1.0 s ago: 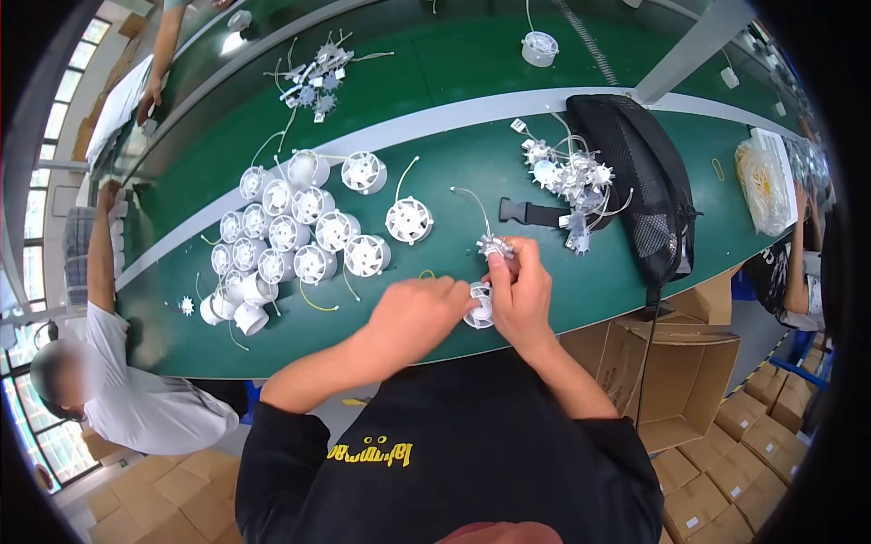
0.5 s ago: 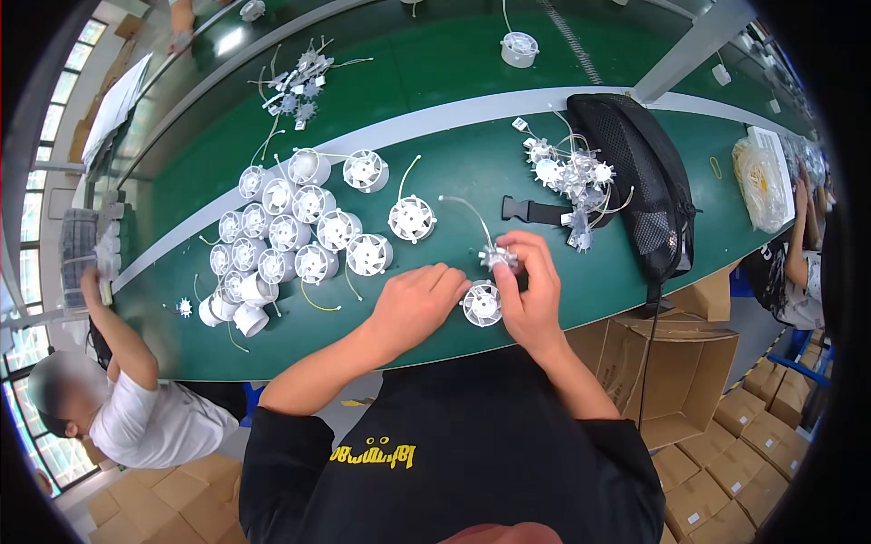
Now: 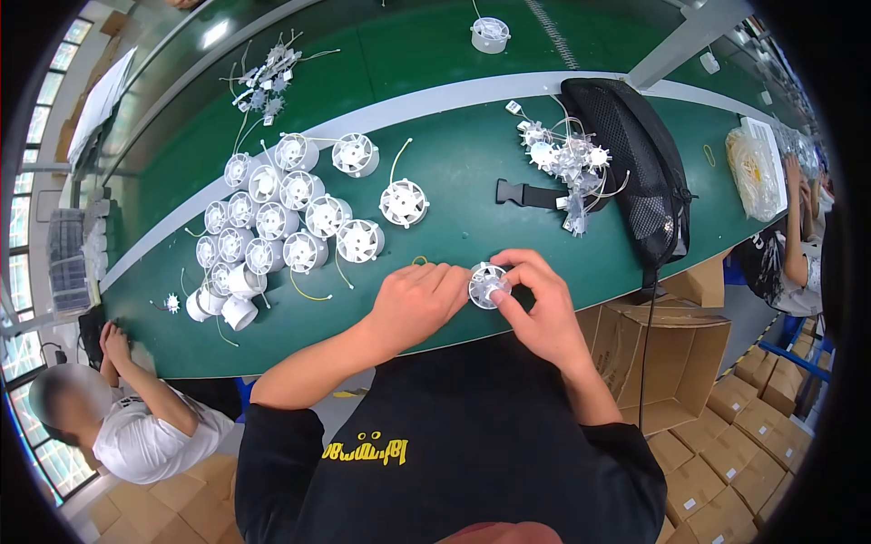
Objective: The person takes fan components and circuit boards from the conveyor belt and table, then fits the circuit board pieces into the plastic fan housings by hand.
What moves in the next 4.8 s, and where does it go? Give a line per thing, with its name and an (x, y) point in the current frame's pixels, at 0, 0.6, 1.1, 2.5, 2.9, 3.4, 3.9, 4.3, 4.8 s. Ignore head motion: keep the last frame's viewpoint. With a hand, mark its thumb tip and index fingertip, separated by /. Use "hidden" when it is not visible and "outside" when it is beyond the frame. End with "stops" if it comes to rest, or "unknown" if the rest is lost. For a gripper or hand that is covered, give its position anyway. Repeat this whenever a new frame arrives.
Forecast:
white round fan housing: (487, 286) (500, 279) (418, 31) (200, 104) stops
white round fan housing: (489, 34) (489, 34) (489, 34) (510, 233) (498, 236) stops
star-shaped circuit board with wire: hidden hidden hidden (600, 214) (510, 216) (458, 218) (398, 177) (423, 170) (479, 129)
left hand: (461, 284)/(459, 280) (474, 294)/(479, 273) (384, 101)/(367, 53) (502, 266)/(526, 235) (517, 263)/(528, 257) (463, 239)/(484, 250) (411, 194)/(437, 187) (433, 183)/(451, 176) (473, 152)/(473, 141)
right hand: (496, 296)/(503, 288) (495, 290)/(499, 264) (553, 268)/(556, 251) (618, 198)/(620, 190) (538, 258)/(546, 249) (515, 236)/(514, 202) (505, 231)/(502, 216) (509, 236)/(512, 230) (523, 229)/(526, 227)

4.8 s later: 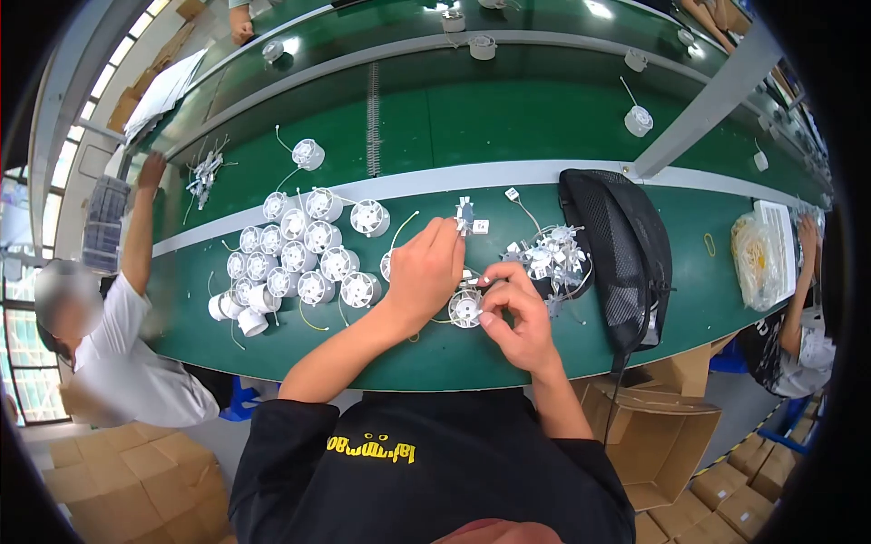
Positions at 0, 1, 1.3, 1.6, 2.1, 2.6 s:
white round fan housing: (465, 309) (465, 309) (465, 309) (468, 308) (452, 311) (448, 321)
star-shaped circuit board with wire: (464, 216) (469, 341) (493, 328) (504, 302) (463, 295) (451, 289)
left hand: (457, 235)/(460, 225) (450, 347)/(458, 343) (462, 323)/(463, 299) (453, 327)/(448, 306) (440, 318)/(439, 309) (429, 313)/(426, 308)
right hand: (486, 306)/(488, 305) (481, 344)/(481, 330) (498, 333)/(498, 326) (509, 305)/(506, 297) (461, 302)/(465, 293) (454, 295)/(458, 285)

